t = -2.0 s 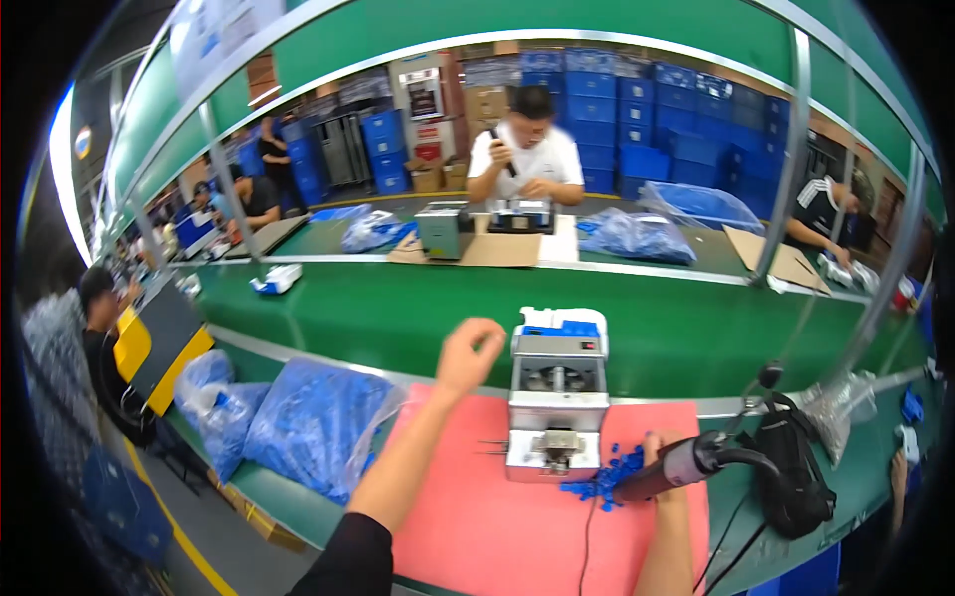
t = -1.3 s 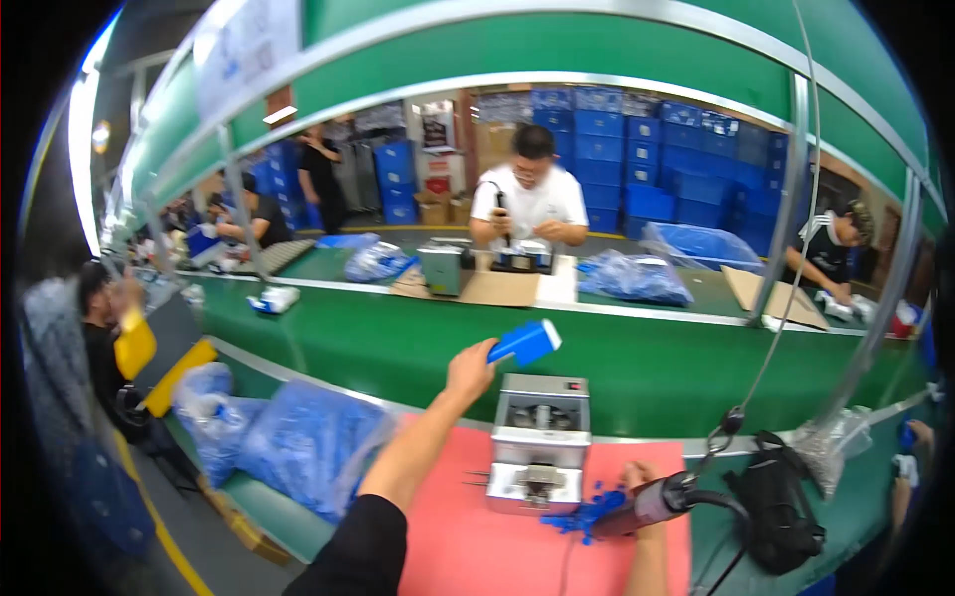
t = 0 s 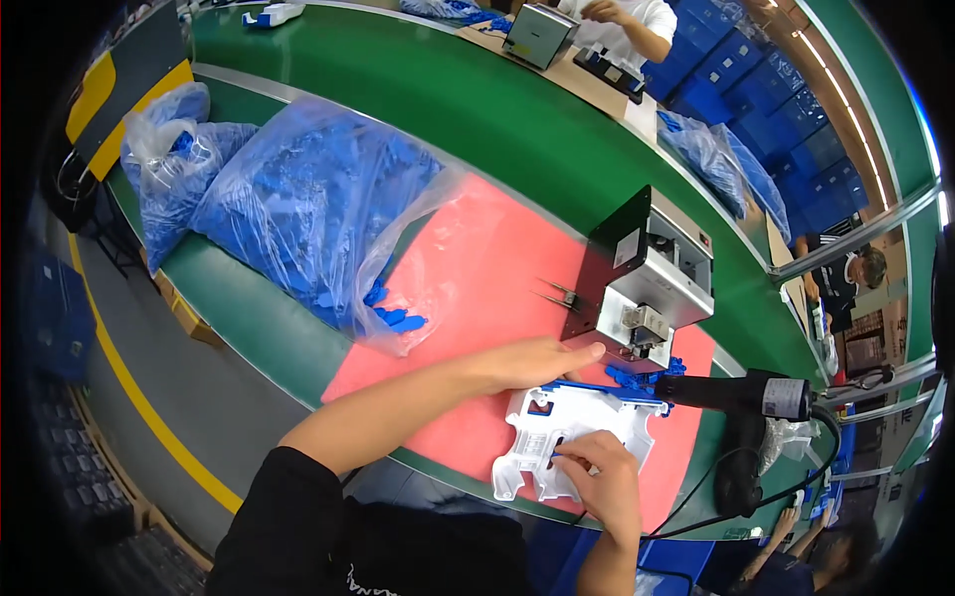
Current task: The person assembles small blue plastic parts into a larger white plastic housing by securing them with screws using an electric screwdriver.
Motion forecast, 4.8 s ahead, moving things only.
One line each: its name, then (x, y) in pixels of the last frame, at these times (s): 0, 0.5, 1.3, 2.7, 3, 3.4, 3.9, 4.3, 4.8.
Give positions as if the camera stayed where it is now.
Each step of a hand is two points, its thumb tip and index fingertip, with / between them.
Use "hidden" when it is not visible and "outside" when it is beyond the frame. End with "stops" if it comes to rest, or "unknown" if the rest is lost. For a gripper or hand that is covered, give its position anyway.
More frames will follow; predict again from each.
black electric screwdriver: (736, 395) (736, 395) (736, 395) (736, 395) (736, 395) (768, 395) (757, 308) (734, 392) (710, 374)
oblong blue plastic part: hidden hidden (585, 452) (551, 451) (552, 440) (556, 429) (563, 436) stops
left hand: (602, 349)/(574, 387) (443, 338)/(440, 328) (559, 479)/(584, 468) (506, 476)/(523, 465) (531, 490)/(545, 462) (532, 476)/(536, 455) (541, 480)/(550, 458) stops
right hand: (561, 460)/(563, 446) (559, 456)/(567, 449) (587, 463)/(581, 433) (559, 452)/(566, 430) (618, 446)/(634, 427) (767, 379)/(787, 356) (737, 280)/(752, 272) (704, 372)/(733, 340) (686, 357)/(707, 332)

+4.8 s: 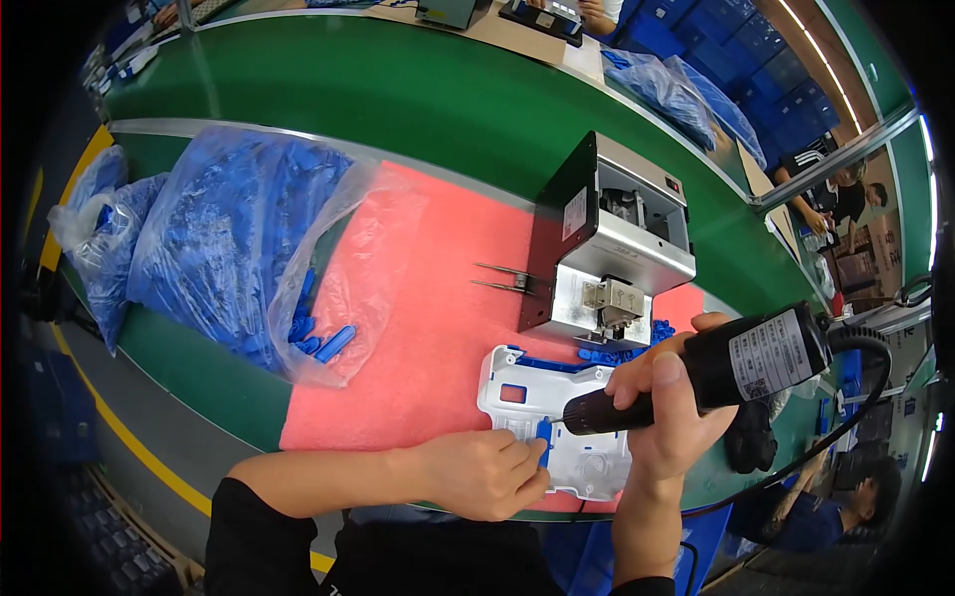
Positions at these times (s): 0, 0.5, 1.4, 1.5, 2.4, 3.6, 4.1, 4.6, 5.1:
black electric screwdriver: (701, 372) (778, 347) (767, 306) (767, 324) (706, 388) (777, 295) (734, 460) (708, 452) (696, 464)
right hand: (668, 352)/(694, 310) (824, 310)/(814, 281) (716, 267)/(739, 245) (731, 296)/(751, 256) (713, 369)/(713, 322) (727, 245)/(753, 230) (691, 439)/(763, 375) (663, 430)/(724, 383) (646, 435)/(702, 397)

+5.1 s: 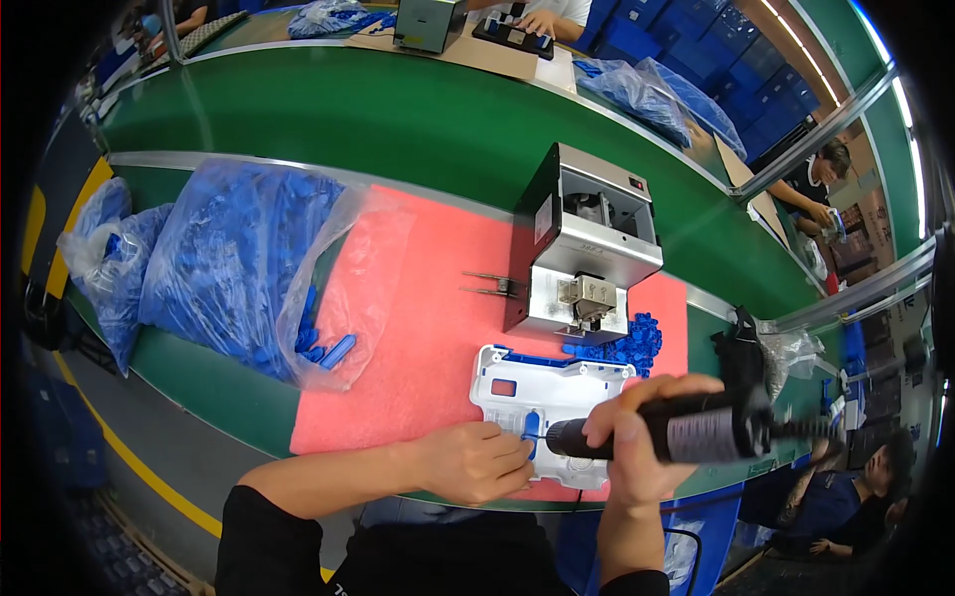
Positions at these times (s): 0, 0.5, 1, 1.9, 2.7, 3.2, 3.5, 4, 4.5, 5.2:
black electric screwdriver: (664, 429) (712, 281) (670, 408) (644, 419) (704, 471) (672, 470) (669, 467) (666, 458) (642, 495) (773, 457)
left hand: (520, 483)/(522, 464) (528, 476)/(509, 456) (524, 476)/(505, 458) (524, 474)/(503, 459) (529, 480)/(505, 459) (525, 482)/(506, 459) (524, 482)/(507, 459) (526, 482)/(507, 461) (522, 482)/(505, 464) (517, 480)/(528, 460)
right hand: (621, 411)/(673, 373) (696, 238)/(726, 222) (635, 391)/(695, 334) (581, 396)/(626, 359) (688, 440)/(744, 403) (666, 460)/(720, 422) (663, 451)/(715, 418) (649, 446)/(712, 392) (610, 483)/(671, 463) (814, 436)/(824, 417)

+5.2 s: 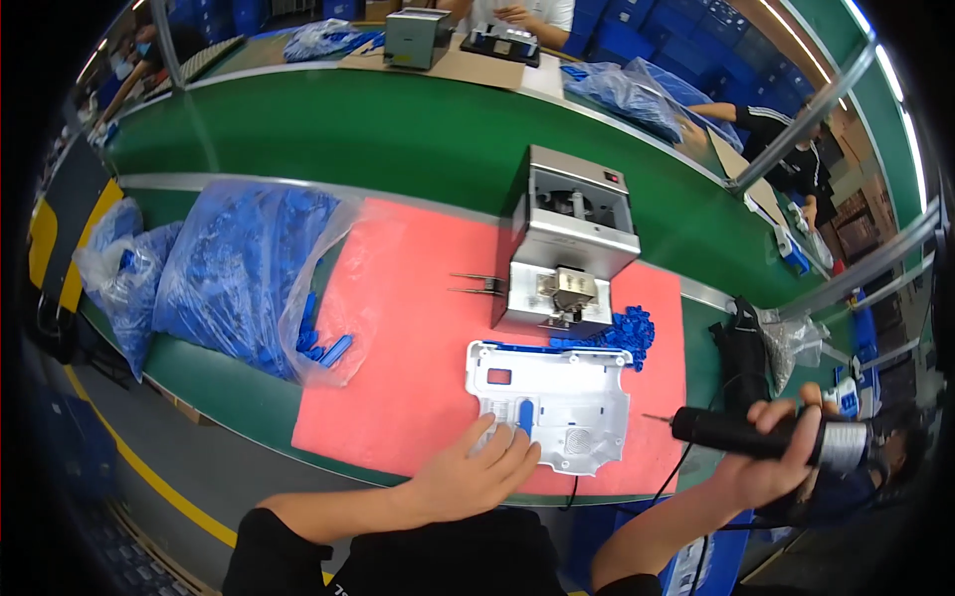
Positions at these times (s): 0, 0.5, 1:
white plastic housing with blue trim: (549, 405) (564, 466) (369, 252)
black electric screwdriver: (768, 437) (735, 387) (715, 352)
oblong blue plastic part: (525, 419) (533, 481) hidden
left hand: (513, 469)/(523, 449) (496, 523)/(507, 512) (356, 391)/(350, 354)
right hand: (810, 412)/(820, 392) (728, 360)/(765, 346) (662, 376)/(697, 344)

